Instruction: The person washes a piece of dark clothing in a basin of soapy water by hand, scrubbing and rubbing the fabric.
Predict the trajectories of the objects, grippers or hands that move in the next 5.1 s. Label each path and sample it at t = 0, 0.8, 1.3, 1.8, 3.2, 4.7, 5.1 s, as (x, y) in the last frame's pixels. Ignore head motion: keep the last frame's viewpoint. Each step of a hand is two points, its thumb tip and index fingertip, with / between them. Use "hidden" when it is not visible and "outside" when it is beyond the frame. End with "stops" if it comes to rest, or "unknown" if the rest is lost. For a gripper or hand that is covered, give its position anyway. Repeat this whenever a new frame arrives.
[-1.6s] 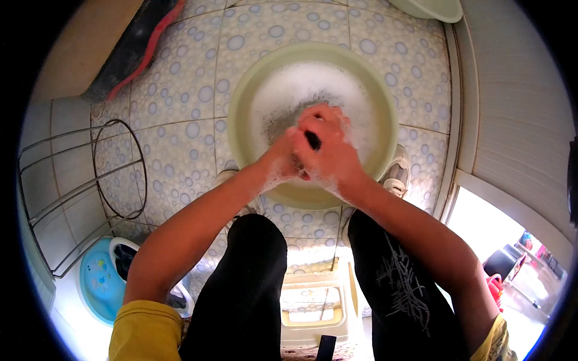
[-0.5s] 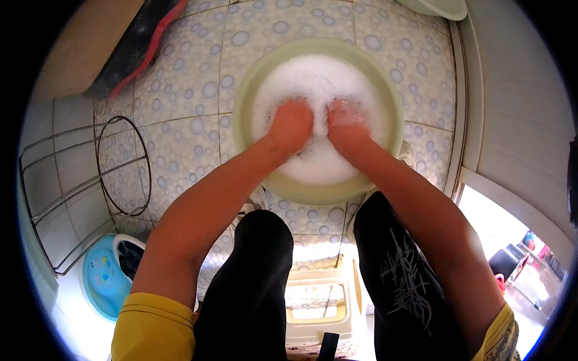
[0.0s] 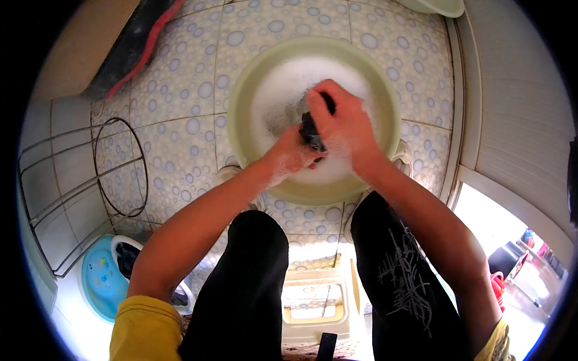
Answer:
small black garment: (314, 125) (318, 118) (317, 115) (305, 110) (311, 109) hidden (314, 118)
left hand: (325, 154)/(328, 139) (300, 120)/(303, 101) (327, 110)/(327, 115) (340, 125)/(338, 120) (331, 140)/(327, 125) (329, 145)/(330, 136) (298, 133)/(297, 119)
right hand: (313, 97)/(315, 99) (327, 105)/(333, 101) (309, 103)/(315, 106) (288, 89)/(303, 95) (292, 83)/(302, 91) (270, 110)/(285, 111) (326, 95)/(339, 95)

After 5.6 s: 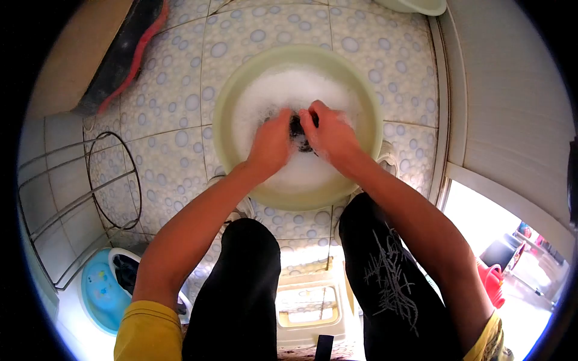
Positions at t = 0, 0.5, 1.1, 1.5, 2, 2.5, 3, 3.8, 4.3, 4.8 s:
small black garment: (300, 128) (298, 124) (297, 119) (294, 120) (294, 143) (296, 113) (299, 115) (293, 127) (300, 112) (304, 115)
left hand: (287, 135)/(289, 122) (318, 150)/(317, 136) (280, 127)/(279, 115) (293, 127)/(295, 118) (311, 152)/(309, 153) (277, 121)/(278, 104) (296, 127)/(296, 116) (283, 145)/(279, 127) (278, 122)/(281, 111) (309, 139)/(312, 133)
right hand: (305, 118)/(313, 120) (272, 108)/(284, 112) (306, 128)/(310, 117) (294, 124)/(301, 117) (261, 93)/(278, 108) (306, 127)/(311, 111) (301, 129)/(308, 105) (299, 103)/(309, 98) (304, 138)/(311, 112) (285, 92)/(301, 107)

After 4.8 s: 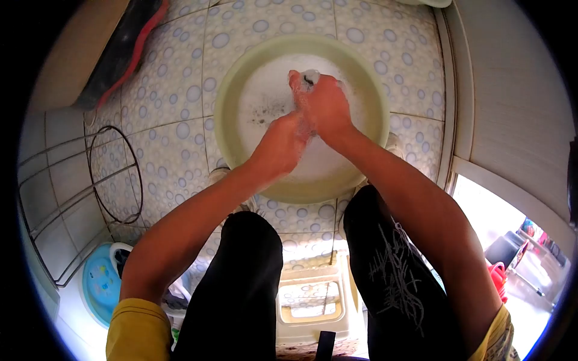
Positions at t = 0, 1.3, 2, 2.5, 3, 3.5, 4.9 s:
small black garment: (307, 104) outside hidden hidden hidden hidden hidden

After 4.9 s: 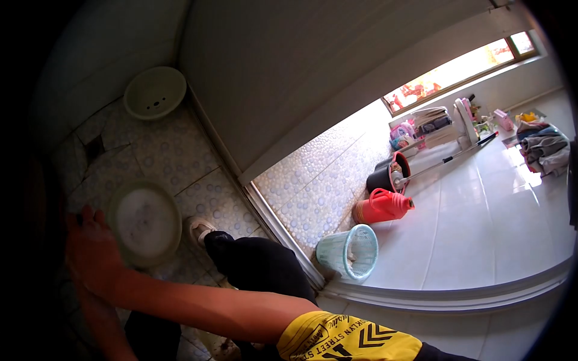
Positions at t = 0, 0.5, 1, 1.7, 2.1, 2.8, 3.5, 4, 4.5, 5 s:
small black garment: hidden hidden hidden hidden (129, 260) (143, 222) (147, 221) (145, 224) (144, 215) (141, 222)
left hand: (94, 217)/(89, 226) (96, 221)/(92, 227) (102, 220)/(103, 222) (99, 239)/(108, 235) (119, 246)/(128, 244) (141, 237)/(135, 225) (139, 236)/(134, 228) (144, 232)/(139, 223) (141, 229)/(130, 221) (133, 233)/(128, 223)
right hand: (82, 251)/(76, 219) (79, 251)/(81, 231) (77, 249)/(81, 232) (83, 252)/(83, 224) (117, 247)/(118, 243) (152, 224)/(146, 215) (159, 215)/(152, 207) (153, 217)/(144, 212) (149, 214)/(150, 204) (160, 218)/(152, 210)

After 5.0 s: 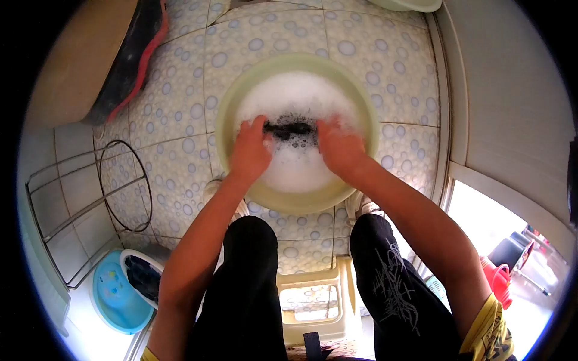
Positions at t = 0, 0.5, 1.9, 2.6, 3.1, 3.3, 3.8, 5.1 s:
small black garment: (291, 130) (290, 137) (288, 126) (288, 131) (310, 117) (290, 120) (277, 127) (296, 121)
left hand: (267, 139)/(266, 120) (274, 116)/(297, 116) (260, 106)/(277, 112) (291, 118)/(290, 131) (277, 138)/(275, 118) (281, 126)/(275, 110) (280, 113)/(304, 113) (264, 123)/(270, 115)
right hand: (326, 143)/(320, 123) (279, 144)/(278, 125) (311, 132)/(308, 120) (274, 89)/(296, 106) (313, 140)/(310, 122) (308, 132)/(305, 112) (269, 135)/(274, 118) (318, 140)/(316, 116)

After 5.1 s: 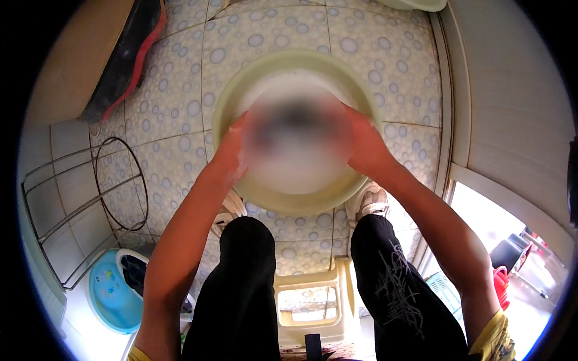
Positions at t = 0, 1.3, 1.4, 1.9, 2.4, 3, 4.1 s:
small black garment: (296, 119) (296, 130) (291, 126) (269, 148) (287, 133) (289, 142) (291, 134)
left hand: (263, 121)/(269, 113) (287, 133)/(280, 123) (288, 128)/(284, 121) (278, 110)/(296, 113) (287, 100)/(299, 108) (278, 123)/(279, 121) (273, 123)/(275, 141)
right hand: (319, 139)/(317, 114) (305, 136)/(312, 124) (304, 127)/(309, 121) (263, 142)/(269, 132) (270, 88)/(282, 88) (301, 126)/(311, 123) (302, 107)/(313, 112)

